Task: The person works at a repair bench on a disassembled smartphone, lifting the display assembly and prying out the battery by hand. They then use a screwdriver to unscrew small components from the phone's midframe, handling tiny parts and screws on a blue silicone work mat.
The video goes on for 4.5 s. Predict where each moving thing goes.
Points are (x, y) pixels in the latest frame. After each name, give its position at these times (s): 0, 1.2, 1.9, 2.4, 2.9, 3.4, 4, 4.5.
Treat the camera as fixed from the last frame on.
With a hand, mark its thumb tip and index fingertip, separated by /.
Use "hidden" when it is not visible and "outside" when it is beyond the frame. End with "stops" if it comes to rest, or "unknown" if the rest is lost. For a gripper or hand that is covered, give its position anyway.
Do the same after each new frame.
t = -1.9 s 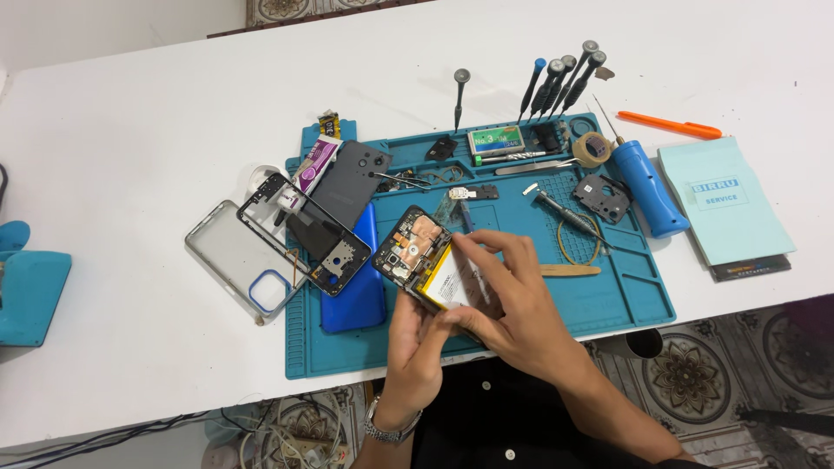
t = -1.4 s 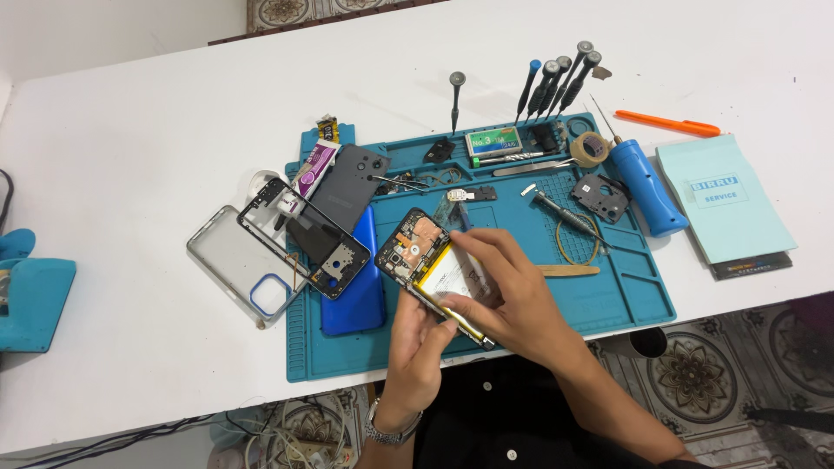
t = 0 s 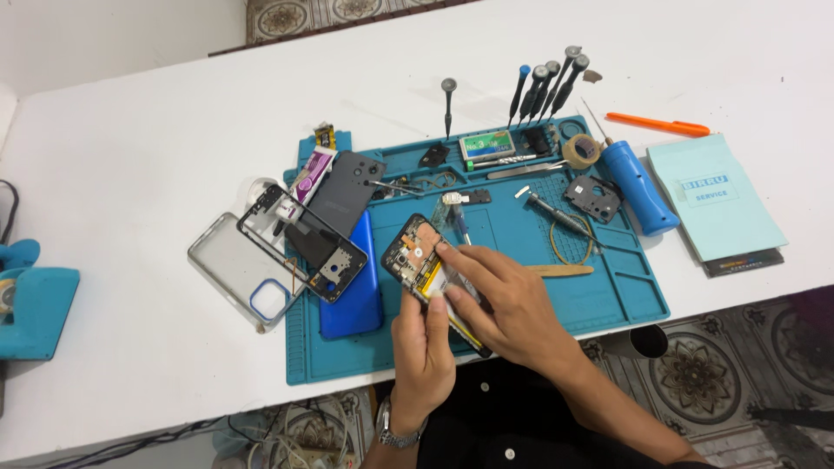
opened smartphone with yellow-edged battery: (440, 279) (429, 265) (423, 317) (427, 329) (429, 326) (429, 329) (424, 322) (424, 281)
left hand: (439, 295)/(444, 272) (422, 291)/(420, 306) (402, 276)/(385, 259) (408, 291)/(399, 281) (423, 300)/(403, 280) (415, 291)/(399, 285) (416, 296)/(395, 280) (345, 252)/(360, 198)
right hand: (448, 289)/(438, 239) (449, 323)/(417, 215) (453, 341)/(407, 256) (467, 349)/(413, 265) (469, 346)/(415, 265) (467, 347)/(415, 268) (454, 353)/(408, 272) (452, 326)/(426, 228)

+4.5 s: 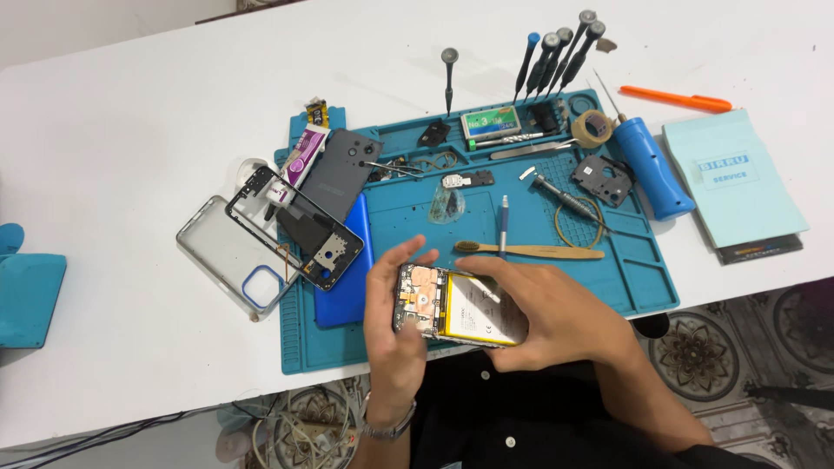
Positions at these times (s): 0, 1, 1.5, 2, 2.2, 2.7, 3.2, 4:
opened smartphone with yellow-edged battery: (461, 306) (470, 289) (471, 291) (473, 292) (466, 284) stops
black phone midframe: (294, 228) (294, 228) (295, 221) (394, 246) (461, 269) (472, 336) (488, 359) (486, 367)
wooden toothbrush: (529, 250) (539, 196) (550, 204) stops
blue and silver pen: (503, 228) (539, 201) (531, 201) stops
left hand: (408, 312)/(406, 239) (463, 334)/(428, 257) (357, 279)/(341, 278) (360, 325)/(371, 314) (379, 310)/(391, 304) (434, 344)/(420, 323) (416, 353)/(423, 351) (419, 367)/(403, 370)
right hand: (498, 360)/(466, 261) (512, 271)/(529, 232) (522, 274)/(536, 241) (540, 269)/(545, 209) (544, 314)/(541, 241) (522, 334)/(516, 312) (507, 350)/(485, 307) (461, 346)/(436, 317)

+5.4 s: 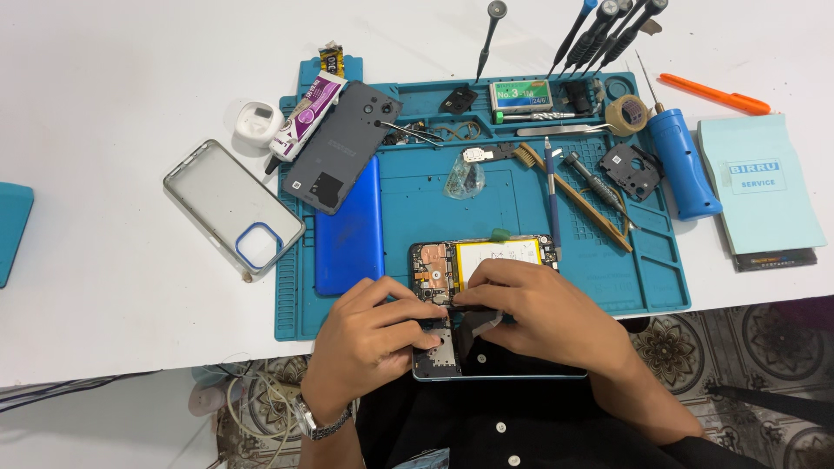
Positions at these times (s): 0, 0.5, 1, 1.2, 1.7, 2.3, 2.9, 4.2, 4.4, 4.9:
opened smartphone with yellow-edged battery: (476, 266) (476, 266) (476, 266) (476, 266) (476, 266) (476, 266) (487, 273) (477, 248) (473, 234) (479, 242)
black phone midframe: (496, 344) (496, 344) (496, 345) (496, 344) (495, 343) (492, 345) (515, 345) (505, 321) (492, 317) (500, 332)
left hand: (426, 343)/(423, 342) (413, 343)/(426, 339) (415, 346)/(424, 342) (420, 344)/(423, 342) (415, 345)/(422, 340) (410, 347)/(419, 342) (444, 344)/(446, 334) (445, 318)/(448, 300) (437, 319)/(445, 283) (483, 384)/(462, 310)
right hand: (484, 337)/(459, 301) (498, 316)/(457, 293) (499, 313)/(455, 291) (498, 315)/(456, 298) (493, 310)/(453, 293) (483, 321)/(450, 299) (563, 333)/(549, 260) (531, 287)/(530, 230) (523, 273)/(527, 219) (535, 287)/(527, 241)

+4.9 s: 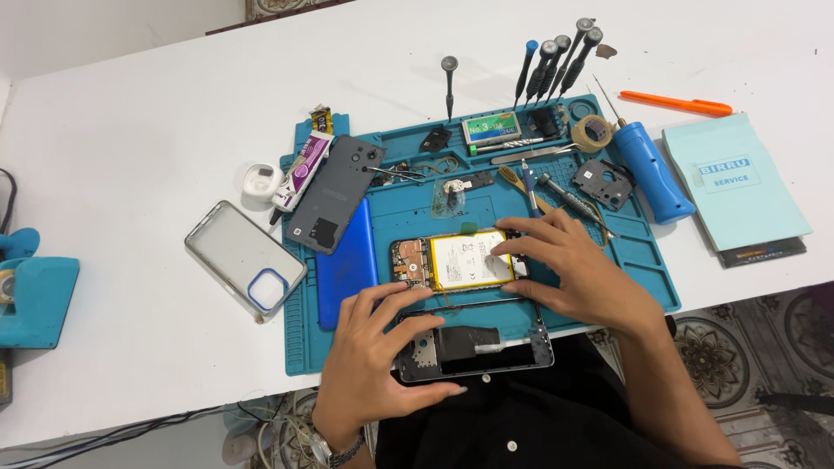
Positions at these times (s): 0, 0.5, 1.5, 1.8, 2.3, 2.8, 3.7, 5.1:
opened smartphone with yellow-edged battery: (459, 262) (457, 266) (460, 264) (460, 264) (464, 269) (470, 260) (466, 263) (472, 276)
black phone midframe: (472, 340) (474, 335) (476, 327) (479, 321) (474, 331) (478, 325) (461, 261) (472, 277)
left hand: (461, 390)/(436, 324) (461, 376)/(431, 317) (470, 382)/(421, 292) (473, 372)/(425, 288) (450, 377)/(424, 295) (452, 371)/(433, 289) (432, 270)/(383, 226) (460, 322)/(401, 232)
right hand: (508, 297)/(495, 256) (508, 301)/(499, 260) (536, 395)/(518, 247) (516, 365)/(514, 236) (550, 300)/(523, 256) (537, 288)/(527, 237) (526, 257)/(527, 218) (522, 311)/(521, 227)

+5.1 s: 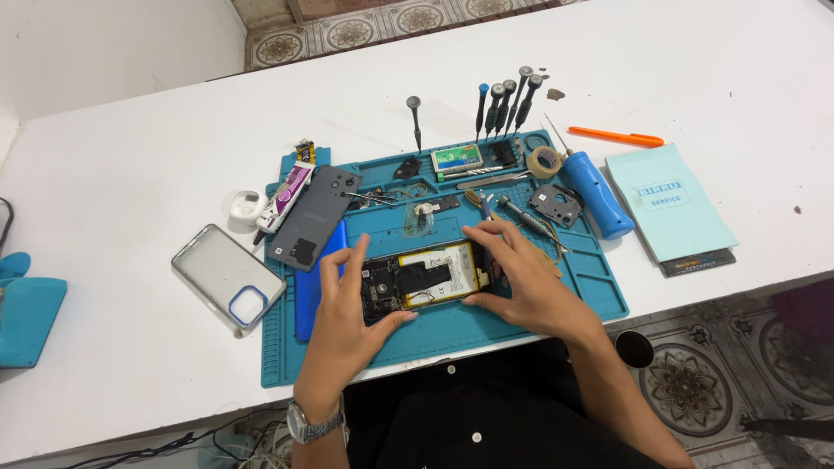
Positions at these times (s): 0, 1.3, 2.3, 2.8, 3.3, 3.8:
opened smartphone with yellow-edged battery: (427, 278) (440, 252) (429, 262) (430, 266) (438, 283) (440, 297)
black phone midframe: (425, 276) (437, 251) (428, 262) (429, 266) (436, 283) (438, 297)
left hand: (415, 317)/(361, 237) (401, 293)/(360, 246) (419, 300)/(388, 267) (427, 301)/(392, 268) (361, 285)/(399, 273) (364, 284)/(390, 272)
right hand: (472, 308)/(467, 232) (507, 256)/(500, 215) (484, 279)/(483, 237) (478, 283)/(482, 244) (524, 248)/(487, 251) (510, 260)/(487, 251)

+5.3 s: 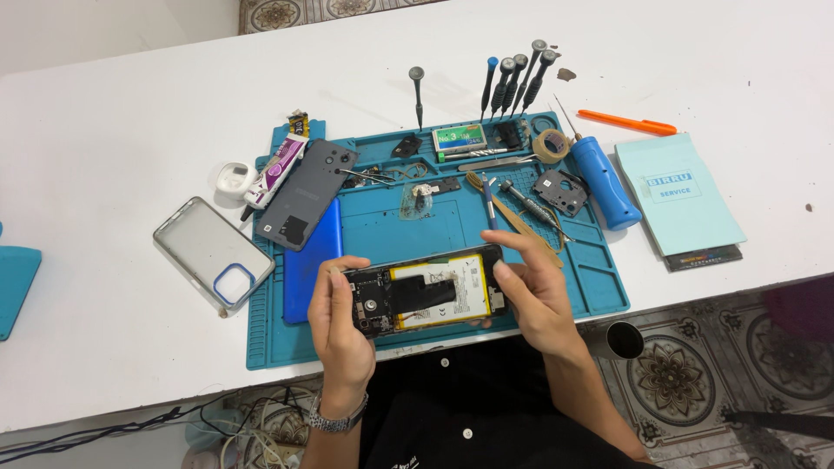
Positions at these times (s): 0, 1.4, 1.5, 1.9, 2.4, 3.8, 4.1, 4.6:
opened smartphone with yellow-edged battery: (426, 292) (430, 296) (430, 296) (433, 296) (431, 298) (427, 316) stops
black phone midframe: (424, 292) (429, 296) (429, 296) (431, 296) (430, 298) (425, 312) stops
left hand: (335, 271)/(366, 267) (342, 276)/(373, 274) (342, 275)/(373, 272) (343, 275)/(374, 274) (344, 273)/(373, 266) (408, 286)/(403, 295) stops
right hand: (501, 268)/(487, 234) (504, 263)/(488, 247) (505, 261)/(487, 243) (510, 257)/(491, 244) (505, 265)/(490, 252) (494, 268)/(462, 264) (493, 275)/(464, 259) (487, 278)/(473, 252)

